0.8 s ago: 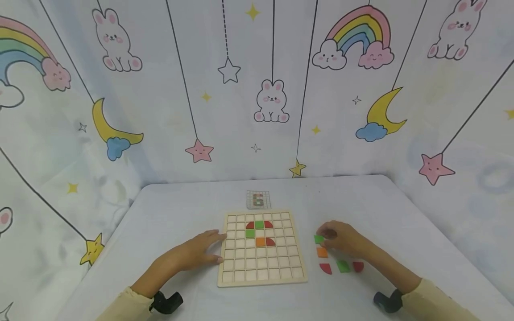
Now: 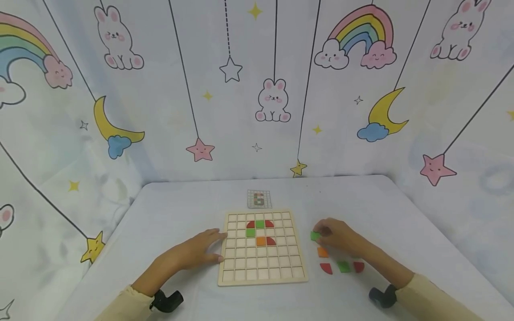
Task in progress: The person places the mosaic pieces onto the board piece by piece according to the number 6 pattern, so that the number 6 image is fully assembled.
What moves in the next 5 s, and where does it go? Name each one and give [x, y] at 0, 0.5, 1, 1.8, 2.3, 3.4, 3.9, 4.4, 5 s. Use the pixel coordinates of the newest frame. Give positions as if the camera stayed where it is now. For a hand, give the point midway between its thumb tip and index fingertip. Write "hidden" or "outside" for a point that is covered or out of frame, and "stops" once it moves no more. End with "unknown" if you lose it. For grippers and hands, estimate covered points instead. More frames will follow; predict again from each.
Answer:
green square tile: [316, 236] [299, 231] [275, 232] [251, 240] stops
right hand: [318, 238] [301, 232] [277, 233] [253, 241] [252, 244] [304, 235] [349, 247] [359, 254] [353, 251]

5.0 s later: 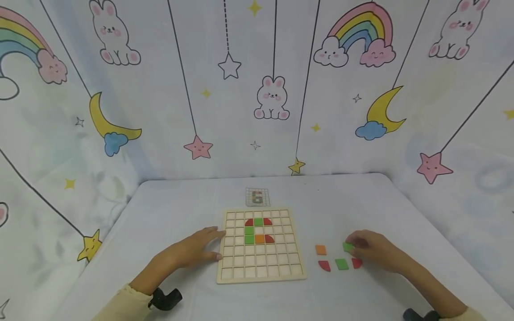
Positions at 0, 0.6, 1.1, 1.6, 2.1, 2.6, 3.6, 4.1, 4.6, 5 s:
green square tile: [349, 247] [318, 237] [280, 244] [272, 249] stops
orange square tile: [320, 250] [320, 250] [320, 250] [320, 250] [320, 250] [321, 249] [322, 249] [321, 248] [307, 237] [281, 234]
right hand: [351, 249] [318, 238] [280, 246] [273, 252] [273, 254] [301, 238] [323, 252] [323, 250] [307, 239] [282, 235]

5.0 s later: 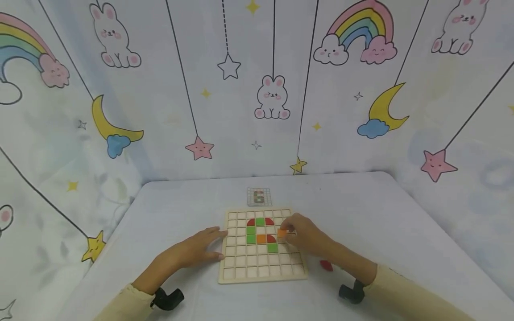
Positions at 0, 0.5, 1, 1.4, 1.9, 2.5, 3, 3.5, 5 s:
orange square tile: [283, 234] [258, 241] [251, 248] stops
red quarter-circle tile: [359, 262] [359, 262] [359, 262] [359, 262] [359, 262] [359, 262] [359, 262] [359, 262] [348, 251]
right hand: [284, 235] [260, 242] [254, 249] [252, 253] [251, 254] [286, 234] [326, 234] [359, 258] [348, 255]

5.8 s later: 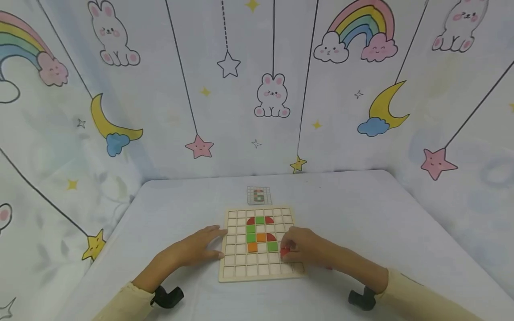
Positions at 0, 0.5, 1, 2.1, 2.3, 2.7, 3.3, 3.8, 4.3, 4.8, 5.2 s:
red quarter-circle tile: [285, 251] [275, 256] stops
green square tile: [344, 262] [344, 262] [344, 262] [344, 262] [344, 262] [344, 262] [344, 262] [344, 262] [344, 261] [344, 260] [330, 243]
right hand: [284, 256] [275, 262] [274, 261] [274, 261] [274, 262] [275, 260] [302, 240] [340, 253] [345, 266] [345, 264] [331, 247]

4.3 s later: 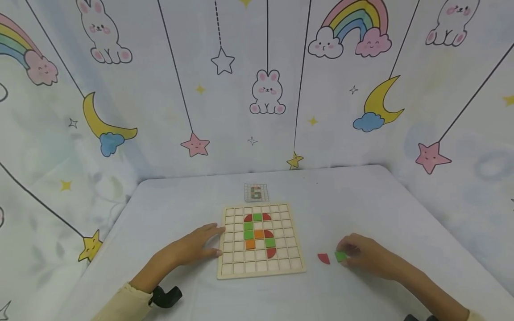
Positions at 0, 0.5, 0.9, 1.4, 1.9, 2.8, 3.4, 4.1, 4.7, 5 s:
green square tile: [341, 256] [340, 255] [327, 239] [290, 233] [262, 245] [259, 253] stops
right hand: [342, 260] [342, 259] [327, 243] [290, 236] [262, 249] [260, 256] [258, 260] [270, 247] [319, 244] [328, 259]

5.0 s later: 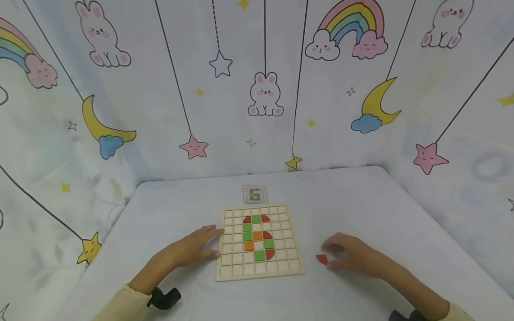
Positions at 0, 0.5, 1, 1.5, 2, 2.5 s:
red quarter-circle tile: [322, 259] [320, 257] [319, 256] [301, 244] [262, 252] [248, 257]
right hand: [326, 260] [324, 262] [322, 261] [303, 249] [263, 258] [253, 264]

